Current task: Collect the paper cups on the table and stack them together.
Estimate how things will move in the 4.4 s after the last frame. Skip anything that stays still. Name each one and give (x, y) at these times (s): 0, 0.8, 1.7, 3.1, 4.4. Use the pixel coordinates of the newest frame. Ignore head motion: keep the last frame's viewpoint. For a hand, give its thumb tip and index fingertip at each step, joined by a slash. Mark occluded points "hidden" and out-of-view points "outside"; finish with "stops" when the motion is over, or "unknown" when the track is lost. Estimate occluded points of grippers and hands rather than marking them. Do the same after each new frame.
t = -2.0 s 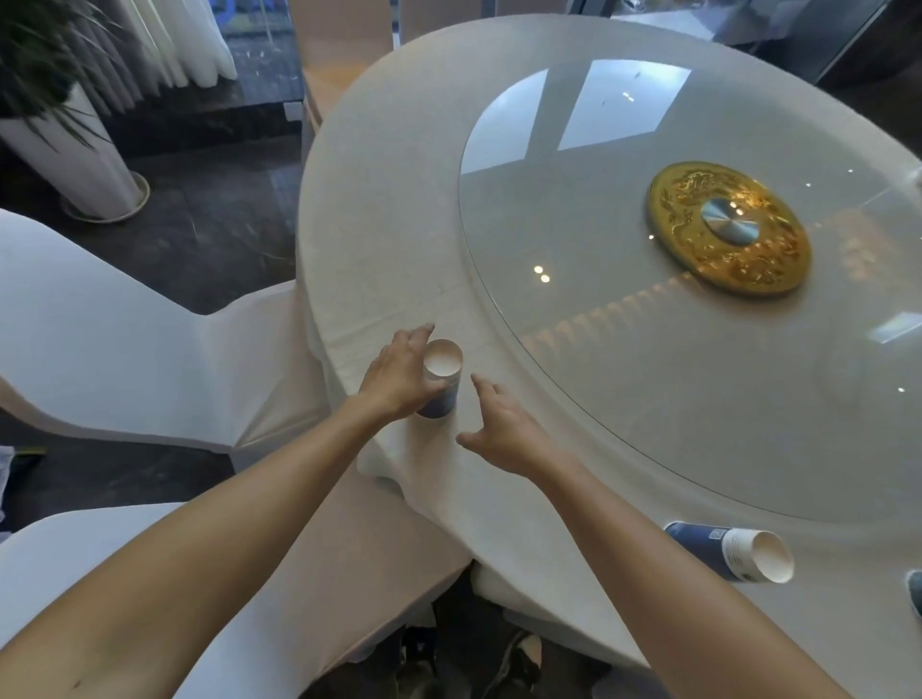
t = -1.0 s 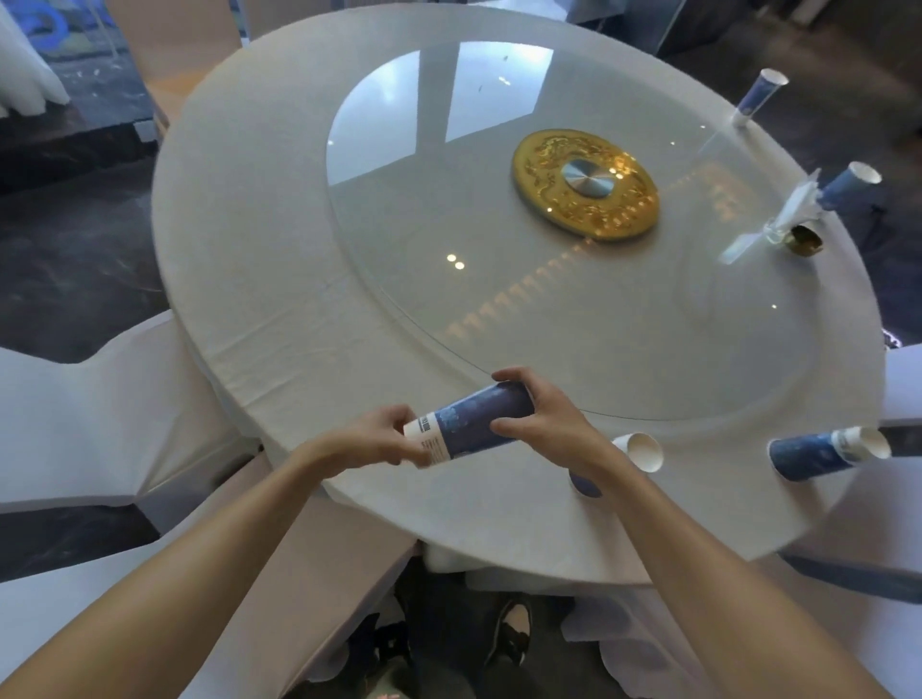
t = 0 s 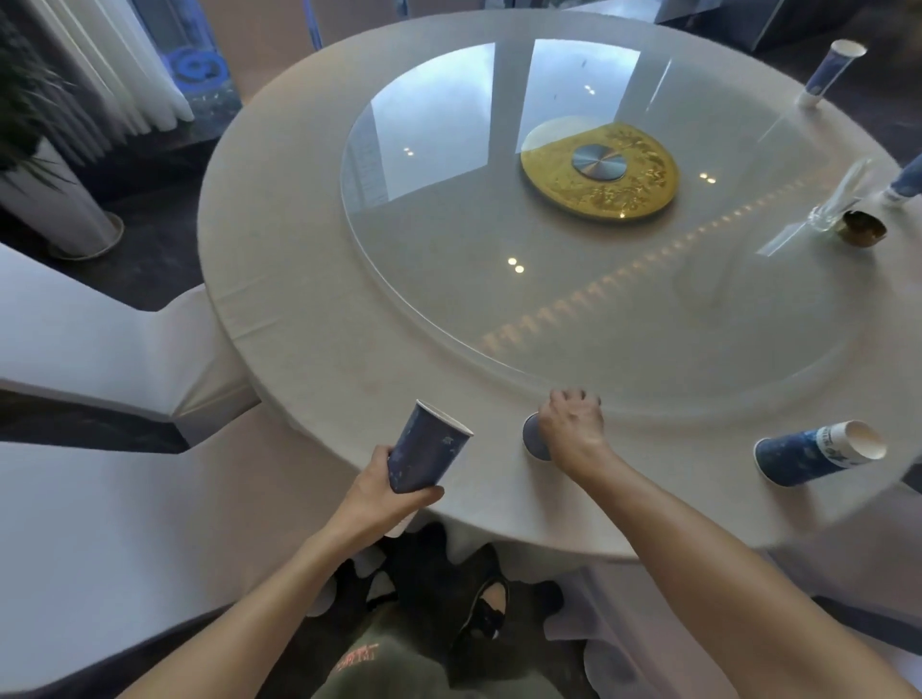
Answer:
blue paper cup: (422, 461) (556, 513) (599, 546) (718, 577) outside
blue paper cup: (545, 434) (678, 471) (632, 524) (727, 538) outside
blue paper cup: (815, 453) (815, 453) (815, 453) (783, 468) outside
left hand: (441, 494)/(412, 461) (560, 560)/(547, 506) (600, 597)/(600, 525) (752, 619)/(705, 550) outside
right hand: (567, 432)/(559, 410) (661, 490)/(732, 438) (653, 533)/(679, 504) (843, 494)/(850, 461) outside

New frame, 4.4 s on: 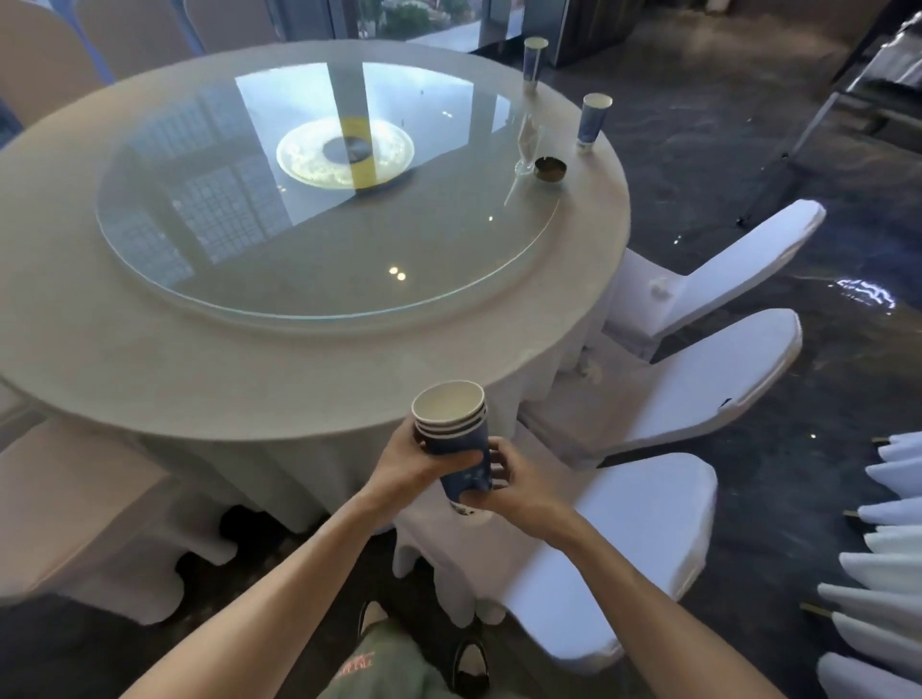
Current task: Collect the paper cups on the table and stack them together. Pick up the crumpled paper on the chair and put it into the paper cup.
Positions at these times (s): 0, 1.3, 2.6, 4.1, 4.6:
blue paper cup: (454, 440) (452, 477) (647, 426) (621, 369) (600, 374)
blue paper cup: (449, 409) (455, 470) (649, 413) (620, 363) (597, 368)
blue paper cup: (464, 473) (446, 474) (677, 436) (639, 358) (611, 363)
left hand: (473, 465)/(449, 421) (467, 492)/(443, 467) (688, 455)/(638, 420) (648, 377)/(605, 369) (625, 376)/(587, 378)
right hand: (458, 502)/(467, 453) (502, 482)/(486, 451) (667, 424)/(671, 448) (645, 364)/(613, 340) (616, 385)/(593, 385)

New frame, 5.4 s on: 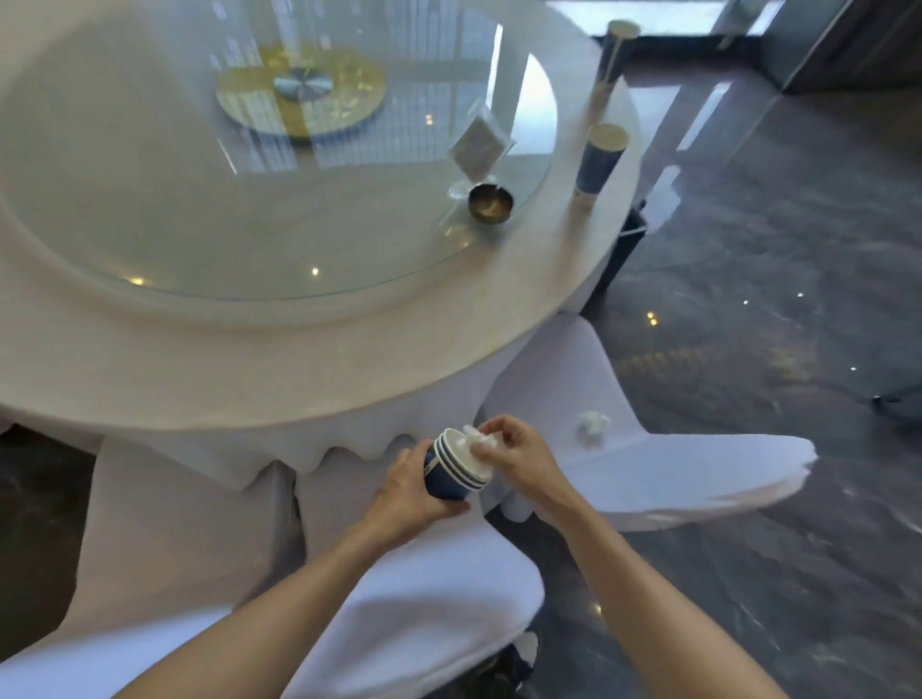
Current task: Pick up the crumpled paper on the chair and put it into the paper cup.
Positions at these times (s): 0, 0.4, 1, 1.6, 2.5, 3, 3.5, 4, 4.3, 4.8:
blue paper cup: (452, 467) (569, 488) (597, 430) (560, 394) (611, 369) (745, 321) (798, 282) (753, 215) (725, 187) (650, 187)
blue paper cup: (464, 457) (580, 479) (605, 421) (565, 388) (616, 364) (746, 315) (802, 273) (753, 208) (726, 180) (641, 178)
blue paper cup: (444, 477) (560, 495) (588, 436) (556, 401) (608, 375) (744, 331) (792, 297) (751, 228) (723, 199) (659, 197)
crumpled white paper: (480, 440) (588, 462) hidden hidden hidden hidden hidden hidden hidden hidden
crumpled white paper: (594, 425) (594, 425) (594, 425) (594, 425) (633, 362) (762, 301) (774, 247) (785, 197) (736, 190) (650, 178)
left hand: (478, 514)/(456, 454) (594, 536)/(565, 461) (617, 461)/(582, 407) (580, 415)/(545, 385) (631, 389)/(598, 361) (777, 340)/(735, 310) (826, 304)/(780, 275) (777, 227)/(740, 209) (748, 193)/(712, 183) (674, 183)/(631, 190)
right hand: (478, 445)/(484, 442) (594, 475)/(581, 473) (627, 399)/(610, 391) (609, 399)/(597, 360) (629, 366)/(631, 368) (764, 306)/(750, 303) (838, 286)/(848, 308) (793, 206)/(785, 221) (757, 187)/(745, 203) (657, 131)/(620, 89)

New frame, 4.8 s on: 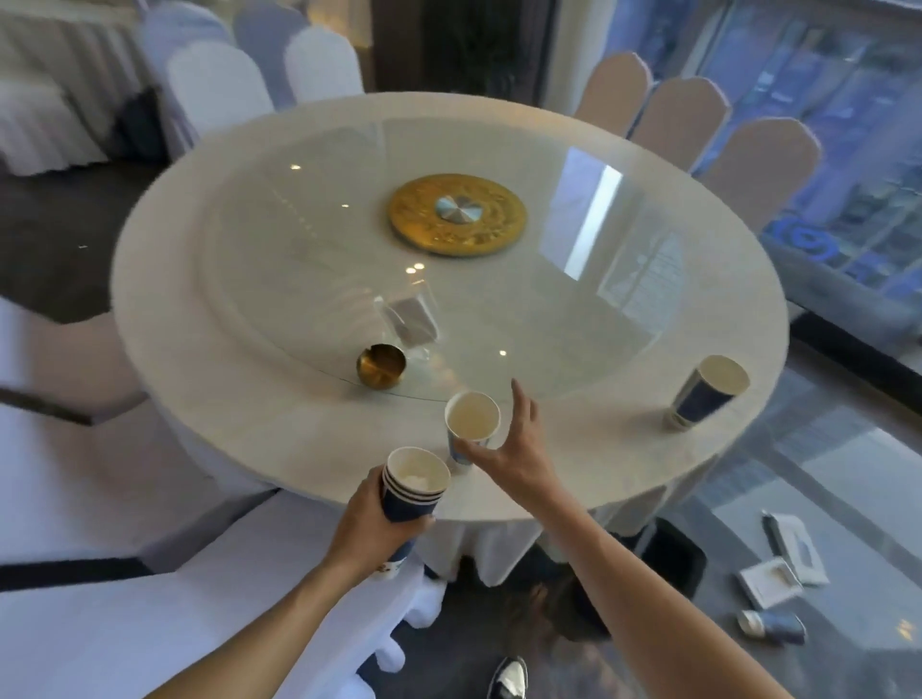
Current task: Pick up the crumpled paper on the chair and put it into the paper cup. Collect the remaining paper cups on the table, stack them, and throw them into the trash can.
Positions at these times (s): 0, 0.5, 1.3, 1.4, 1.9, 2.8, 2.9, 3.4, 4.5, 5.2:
blue paper cup: (412, 490) (382, 448) (576, 331) (595, 344) (631, 389) (662, 362) (664, 361) (721, 314) (844, 464) (843, 503)
blue paper cup: (416, 473) (378, 427) (577, 311) (596, 330) (636, 377) (662, 343) (663, 342) (719, 291) (852, 453) (843, 503)
blue paper cup: (405, 510) (385, 472) (578, 352) (595, 363) (628, 396) (662, 371) (664, 370) (723, 322) (839, 468) (843, 503)
blue paper cup: (471, 427) (465, 426) (577, 405) (591, 404) (620, 418) (661, 393) (663, 391) (728, 343) (831, 474) (841, 503)
blue paper cup: (707, 392) (707, 392) (707, 392) (707, 392) (707, 392) (703, 386) (701, 386) (740, 409) (812, 488) (837, 506)
crumpled white paper: (415, 481) (379, 433) (580, 316) (598, 336) (635, 382) (668, 348) (670, 346) (726, 295) (850, 457) (846, 508)
left hand: (433, 520)/(402, 471) (415, 462)/(368, 435) (601, 350)/(562, 309) (616, 374)/(585, 327) (648, 406)/(626, 372) (699, 366)/(647, 345) (701, 365)/(648, 345) (765, 313)/(706, 293) (834, 431)/(837, 437) (822, 495)/(830, 484)
right hand: (451, 444)/(509, 382) (448, 451)/(482, 392) (562, 401)/(597, 373) (576, 397)/(612, 372) (618, 407)/(652, 378) (695, 393)/(738, 357) (696, 393)/(731, 365) (738, 404)/(763, 386) (818, 471)/(855, 462) (877, 524)/(861, 512)

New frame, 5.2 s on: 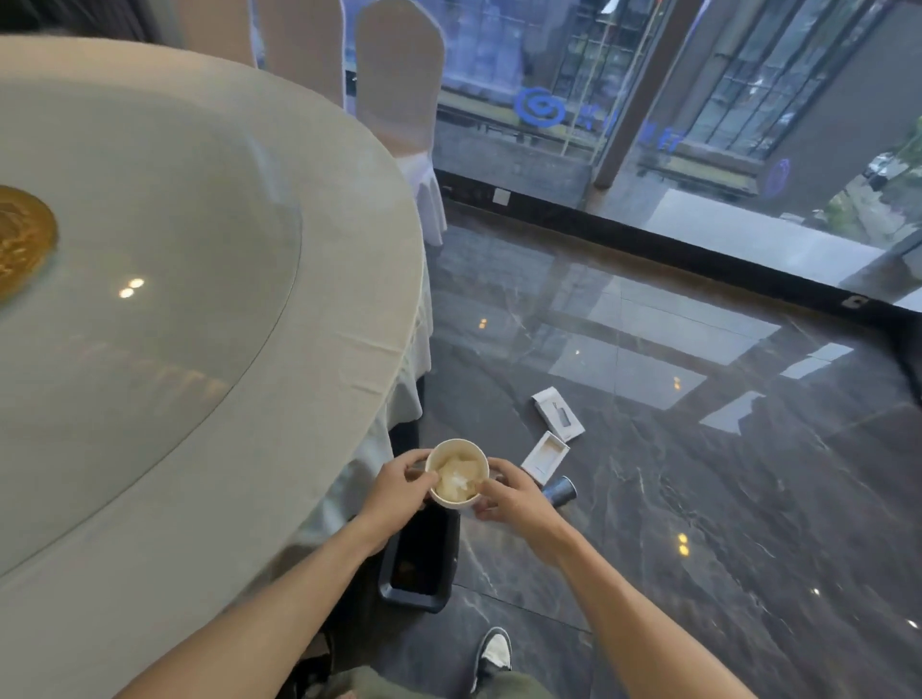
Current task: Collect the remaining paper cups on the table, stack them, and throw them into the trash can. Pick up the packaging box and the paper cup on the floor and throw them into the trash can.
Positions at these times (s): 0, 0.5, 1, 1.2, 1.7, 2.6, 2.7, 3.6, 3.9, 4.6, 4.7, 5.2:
blue paper cup: (457, 474) (438, 537) (428, 591) (423, 592) (420, 567) stops
blue paper cup: (457, 474) (438, 537) (428, 591) (423, 593) (420, 567) stops
blue paper cup: (457, 474) (438, 537) (428, 591) (423, 591) (420, 567) stops
blue paper cup: (457, 474) (438, 537) (428, 591) (423, 589) (420, 567) stops
blue paper cup: (457, 477) (440, 536) (428, 589) (422, 581) (420, 567) stops
crumpled white paper: (458, 480) (444, 530) (427, 573) (424, 575) (422, 552) hidden hidden hidden hidden hidden hidden hidden
left hand: (435, 478)/(442, 458) (425, 530)/(427, 518) (414, 581)/(419, 570) (417, 579)/(421, 577) (416, 561)/(407, 554) (561, 462)/(529, 435) (593, 451)/(556, 424) (608, 409)/(576, 388) (590, 414)/(562, 401) (543, 453)/(533, 446) (536, 454)/(532, 448) (528, 446)/(523, 447)
right hand: (478, 492)/(474, 475) (467, 530)/(457, 521) (448, 578)/(439, 572) (445, 579)/(435, 582) (441, 576)/(437, 565) (596, 474)/(593, 445) (621, 454)/(615, 426) (654, 403)/(657, 377) (618, 404)/(623, 387) (564, 432)/(576, 424) (564, 434)/(578, 427) (570, 438)/(583, 437)

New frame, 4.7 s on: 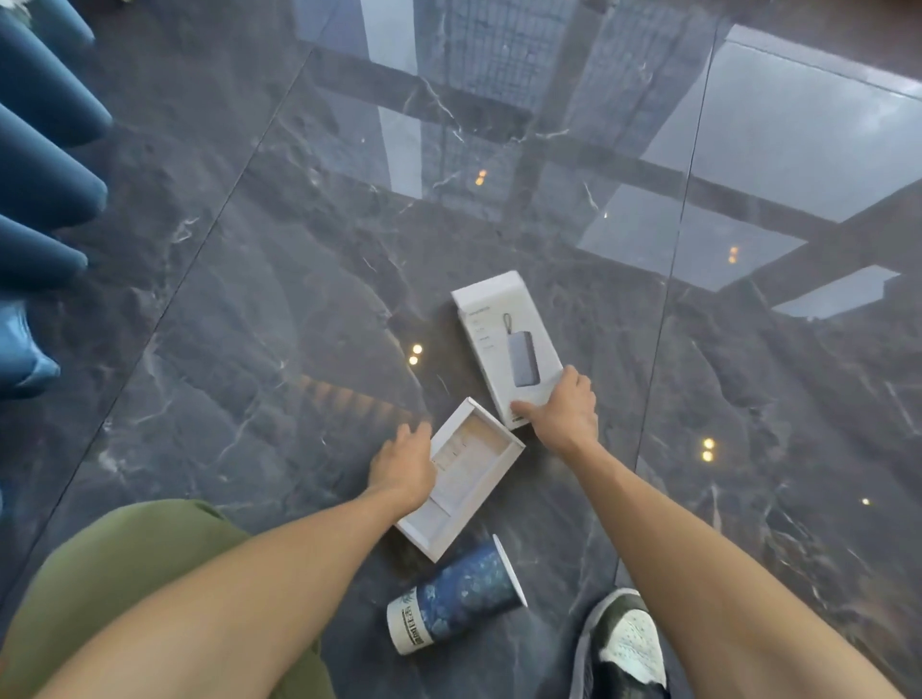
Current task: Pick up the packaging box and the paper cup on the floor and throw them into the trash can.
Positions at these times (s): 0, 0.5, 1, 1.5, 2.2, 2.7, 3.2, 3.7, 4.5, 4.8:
white printed packaging box: (510, 347) (539, 365) (515, 360) (483, 406) (476, 427) (447, 445) outside hidden hidden hidden
white inner box tray: (461, 477) (428, 459) (423, 416) (426, 394) (426, 401) (393, 410) hidden hidden hidden hidden
blue paper cup: (457, 595) (457, 595) (457, 595) (457, 595) (473, 607) (517, 444) hidden hidden hidden hidden
left hand: (430, 464)/(425, 444) (408, 444)/(400, 442) (415, 402)/(396, 405) (459, 383)/(432, 390) (458, 405)/(431, 402) (427, 424)/(393, 419) unknown
right hand: (515, 405)/(559, 384) (534, 416)/(570, 409) (531, 405)/(551, 393) (502, 462)/(507, 452) (512, 579)/(519, 587) (536, 451)/(546, 448) unknown

